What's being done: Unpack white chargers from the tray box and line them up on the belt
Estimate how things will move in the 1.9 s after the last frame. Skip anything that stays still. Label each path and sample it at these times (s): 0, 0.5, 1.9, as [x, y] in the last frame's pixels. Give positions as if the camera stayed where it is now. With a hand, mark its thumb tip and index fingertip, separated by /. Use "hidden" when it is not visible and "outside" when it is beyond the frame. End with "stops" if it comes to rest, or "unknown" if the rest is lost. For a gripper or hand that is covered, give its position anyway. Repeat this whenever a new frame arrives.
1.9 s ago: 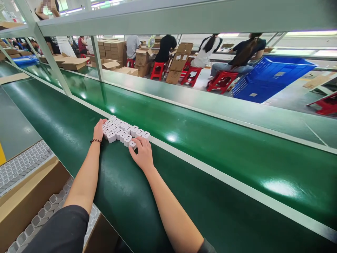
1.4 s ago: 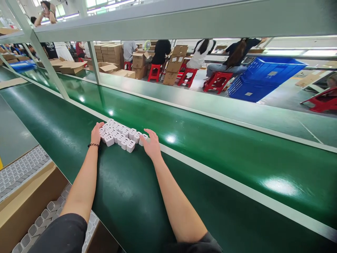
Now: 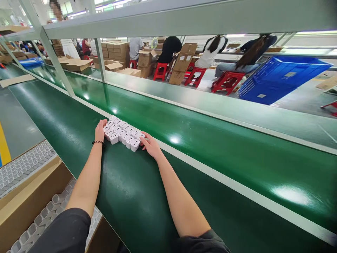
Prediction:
left hand: [100, 119]/[107, 120] [98, 119]/[104, 120] [93, 121]/[96, 120]
right hand: [140, 137]/[141, 133] [136, 140]/[134, 150] [105, 143]/[104, 134]

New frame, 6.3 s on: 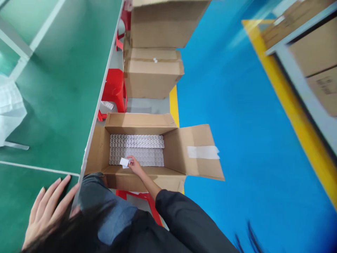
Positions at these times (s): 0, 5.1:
row of white chargers: [125, 162] outside
left hand: [74, 204]/[76, 185] outside
right hand: [124, 163]/[125, 161] outside

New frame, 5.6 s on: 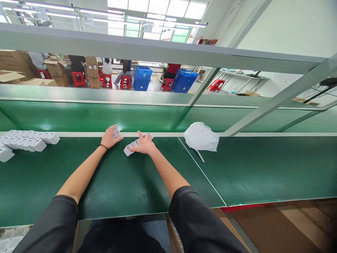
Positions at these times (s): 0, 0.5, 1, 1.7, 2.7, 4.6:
row of white chargers: [137, 145] [129, 142] [124, 141] [127, 140] [131, 141] [131, 141]
small group of white chargers: [116, 133] [112, 142] [107, 140] [110, 139] [111, 145] [111, 150]
left hand: [121, 136]/[117, 126] [115, 149]/[118, 138] [110, 146]/[111, 135] [116, 145]/[115, 134] unknown
right hand: [131, 150]/[139, 131] [119, 142]/[135, 131] [123, 135]/[132, 133] [131, 135]/[133, 130] [108, 158]/[112, 137] [104, 161]/[111, 141]

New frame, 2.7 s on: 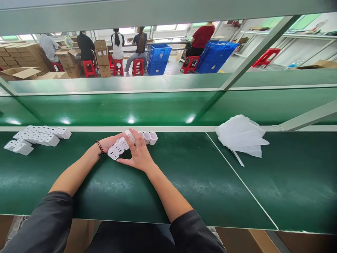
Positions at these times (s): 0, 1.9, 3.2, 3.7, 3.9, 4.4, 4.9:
small group of white chargers: [120, 145] [121, 149] [122, 147] [114, 137] [107, 138] stops
right hand: [118, 158]/[122, 135] [113, 161]/[121, 139] [128, 152]/[122, 140] [143, 142]/[147, 127] [148, 144]/[150, 126] [152, 144]/[149, 130] [151, 148]/[147, 135]

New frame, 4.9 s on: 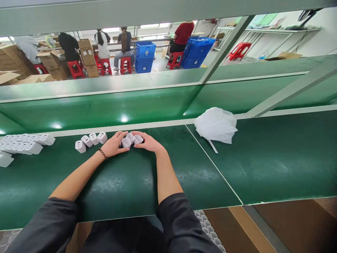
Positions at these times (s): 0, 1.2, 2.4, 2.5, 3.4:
row of white chargers: [131, 140] [128, 147] stops
left hand: [128, 149]/[127, 133] [126, 138]/[125, 145] [123, 155]/[128, 143] [123, 155]/[128, 143] [124, 146]/[124, 140]
right hand: [135, 146]/[131, 133] [131, 141]/[129, 142] [138, 151]/[135, 140] [138, 152]/[135, 140] [130, 141]/[131, 146]

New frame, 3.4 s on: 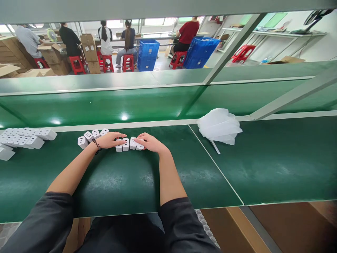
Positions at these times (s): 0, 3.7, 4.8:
row of white chargers: [130, 144] [120, 136] [120, 136]
short row of white chargers: hidden [210, 224] [93, 153]
white charger: hidden [245, 251] [107, 153]
left hand: [127, 143]/[127, 137] [210, 244]/[218, 209] [95, 157]/[95, 148]

